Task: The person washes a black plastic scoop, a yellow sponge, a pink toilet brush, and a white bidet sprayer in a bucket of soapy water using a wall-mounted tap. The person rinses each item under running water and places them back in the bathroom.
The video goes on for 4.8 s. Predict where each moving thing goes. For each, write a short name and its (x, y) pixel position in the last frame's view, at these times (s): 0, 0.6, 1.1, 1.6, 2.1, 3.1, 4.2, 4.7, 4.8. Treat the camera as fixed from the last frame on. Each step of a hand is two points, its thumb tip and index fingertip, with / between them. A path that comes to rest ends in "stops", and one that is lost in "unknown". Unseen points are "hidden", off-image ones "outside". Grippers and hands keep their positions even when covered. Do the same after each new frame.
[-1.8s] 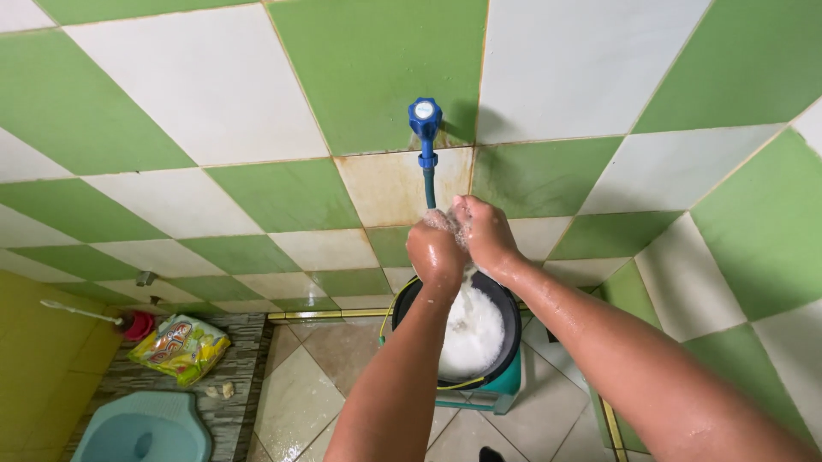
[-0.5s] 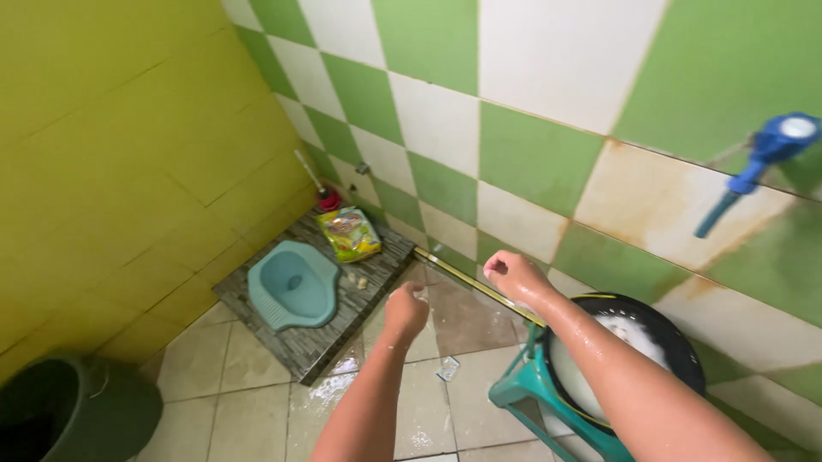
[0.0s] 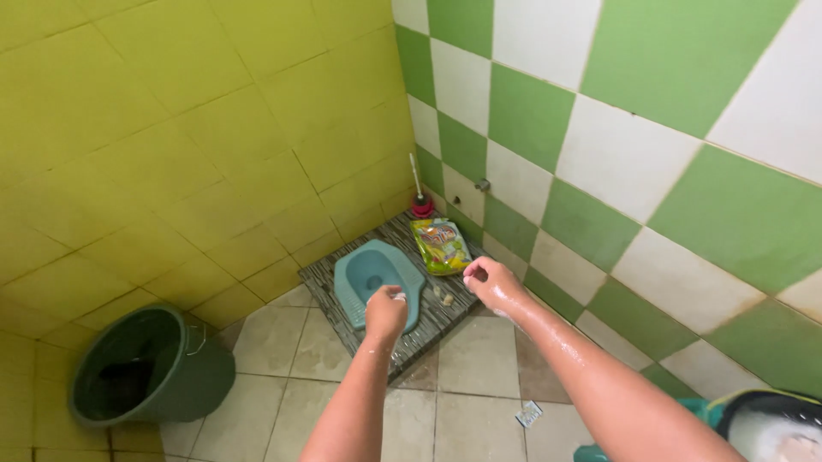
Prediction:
white-handled toilet brush with pink holder: (420, 200) (420, 200) (420, 200) (420, 200) (421, 201) (415, 142) (781, 380) (729, 347) (731, 349)
left hand: (403, 295)/(401, 290) (388, 225)/(388, 223) (378, 219)/(380, 219) (398, 237)/(399, 238) (403, 260)/(405, 259) (408, 150)/(408, 143) (786, 421)/(790, 366) (744, 368)/(733, 330) (744, 368)/(730, 330)
right hand: (470, 281)/(468, 277) (441, 205)/(439, 202) (419, 186)/(422, 186) (416, 201)/(423, 187) (415, 211)/(421, 193) (412, 156)/(411, 132) (779, 414)/outside (731, 461)/(761, 433) (716, 458)/(742, 419)

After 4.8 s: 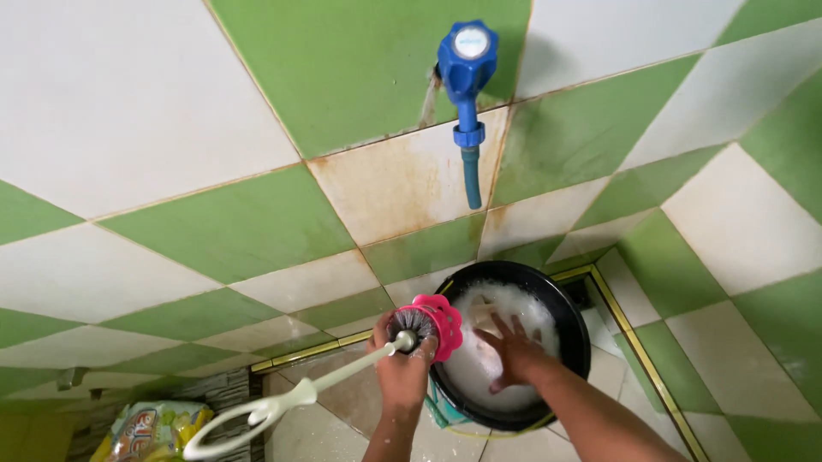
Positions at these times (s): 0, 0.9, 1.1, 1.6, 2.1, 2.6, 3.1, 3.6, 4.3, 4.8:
white-handled toilet brush with pink holder: (408, 338) (428, 333) (430, 336) (429, 337) (440, 342) (455, 347) (493, 364) stops
beige cloth pouch: (485, 326) (488, 320) (480, 353) (491, 321) (508, 346) (525, 372) (579, 353) (554, 301) (584, 272) (565, 303)
black perforated plastic tube: hidden hidden hidden hidden hidden hidden (512, 293) (515, 311) (565, 307) (540, 331)
left hand: (430, 344)/(395, 313) (450, 332)/(408, 310) (452, 337)/(412, 313) (451, 339)/(413, 314) (464, 352)/(430, 318) (469, 356)/(440, 330) (538, 297)/(504, 316) (548, 308)/(524, 321) (573, 300)/(562, 309) (549, 316)/(513, 308)
right hand: (494, 392)/(476, 333) (472, 314)/(483, 305) (494, 364)/(467, 340) (503, 377)/(487, 357) (501, 384)/(494, 374) (508, 371)/(511, 363) (549, 377)/(529, 317) (538, 278)/(531, 265) (535, 239)/(536, 228) (530, 263)/(547, 264)

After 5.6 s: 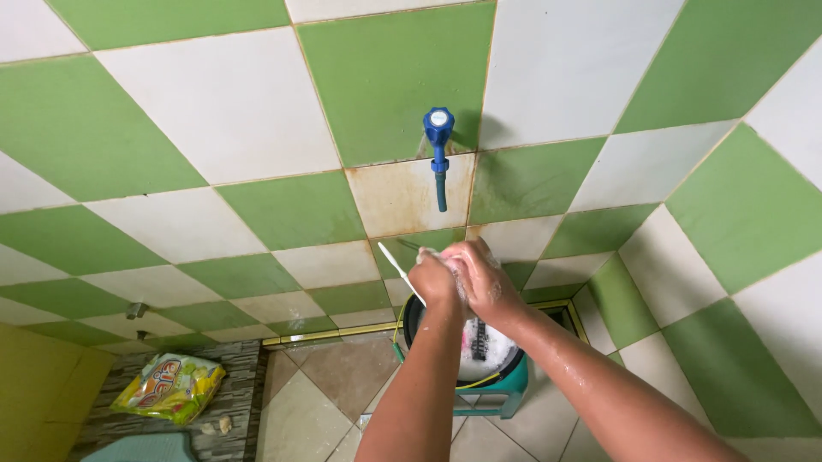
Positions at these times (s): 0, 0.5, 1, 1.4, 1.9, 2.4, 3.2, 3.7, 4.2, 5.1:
beige cloth pouch: (452, 266) (452, 259) (445, 250) (454, 251) (447, 233) (460, 261) (463, 270) (465, 272) (427, 271) (456, 260)
left hand: (428, 255)/(447, 258) (451, 250)/(440, 242) (441, 241)/(440, 260) (446, 238)/(440, 241) (442, 231)/(435, 246) (436, 244)/(438, 258) (447, 251)/(456, 246) (438, 241)/(440, 243) (421, 270)/(410, 272) (438, 259)/(438, 261)
right hand: (456, 263)/(446, 250) (461, 234)/(455, 260) (449, 239)/(443, 238) (463, 231)/(456, 247) (447, 237)/(440, 223) (455, 225)/(458, 241) (454, 135)/(427, 133) (449, 148)/(429, 151) (426, 234)/(425, 240) (464, 247)/(467, 242)

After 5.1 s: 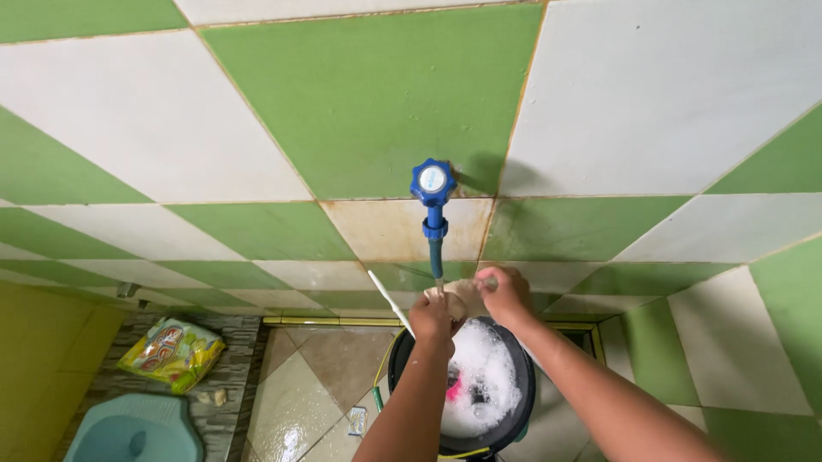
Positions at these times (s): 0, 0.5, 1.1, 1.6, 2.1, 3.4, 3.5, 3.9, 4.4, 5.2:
beige cloth pouch: (460, 298) (411, 329) (434, 298) (436, 305) (422, 283) (445, 293) (448, 295) (440, 289) (460, 292) (394, 303)
left hand: (438, 293)/(439, 294) (386, 347)/(388, 341) (455, 319)/(425, 289) (464, 333)/(431, 298) (424, 265)/(432, 263) (434, 270)/(434, 281) (434, 262)/(432, 273) (423, 276)/(427, 271) (451, 273)/(445, 285) (397, 327)/(393, 325)
right hand: (471, 285)/(477, 277) (431, 298)/(446, 301) (428, 301)/(436, 288) (433, 286)/(434, 258) (443, 285)/(443, 264) (455, 267)/(448, 268) (449, 265)/(445, 273) (430, 273)/(435, 269) (458, 264)/(456, 275) (364, 283)/(386, 279)

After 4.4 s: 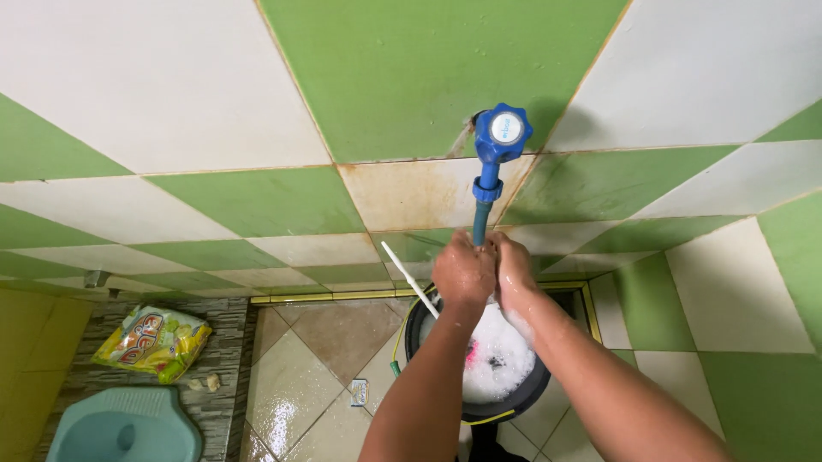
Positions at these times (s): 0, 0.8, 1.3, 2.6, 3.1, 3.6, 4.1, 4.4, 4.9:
beige cloth pouch: (485, 261) (414, 276) (467, 269) (482, 294) (427, 304) (411, 346) (441, 352) (459, 320) (463, 328)
black perforated plastic tube: (495, 362) (495, 362) (495, 362) hidden (462, 293) (452, 305) (457, 279) (476, 296) (457, 295)
left hand: (477, 242)/(470, 255) (417, 302)/(410, 300) (500, 291)/(478, 262) (494, 259)/(483, 270) (435, 286)/(419, 282) (414, 313)/(399, 312) (436, 316)/(421, 312) (461, 300)/(443, 282) (455, 297)/(428, 280)
right hand: (482, 231)/(477, 243) (385, 258)/(405, 252) (463, 281)/(456, 241) (472, 366)/(504, 349) (472, 302)/(464, 274) (467, 283)/(454, 269) (471, 275)/(483, 259) (468, 314)/(472, 282) (463, 318)/(446, 287)

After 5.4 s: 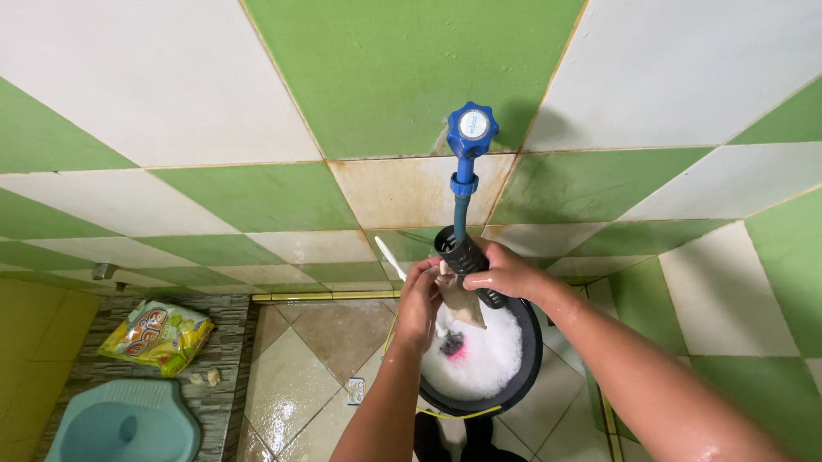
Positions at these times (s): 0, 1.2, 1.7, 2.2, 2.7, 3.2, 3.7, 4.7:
beige cloth pouch: (460, 298) (459, 278) (452, 281) (454, 289) (445, 291) hidden hidden hidden
black perforated plastic tube: (470, 267) (495, 267) (491, 268) (507, 251) (481, 278) (457, 266) (468, 262) (457, 265)
left hand: (440, 269)/(440, 261) (464, 259)/(451, 261) (444, 265)/(441, 267) (442, 264)/(444, 261) (435, 268)/(437, 264) (443, 266)/(445, 263) (434, 267)/(437, 260) (427, 267)/(432, 260)
right hand: (464, 287)/(454, 262) (469, 266)/(485, 249) (464, 260)/(481, 255) (490, 247)/(502, 247) (467, 300)/(456, 263) (484, 251)/(459, 245) (471, 252)/(460, 251) (458, 250)/(453, 256)

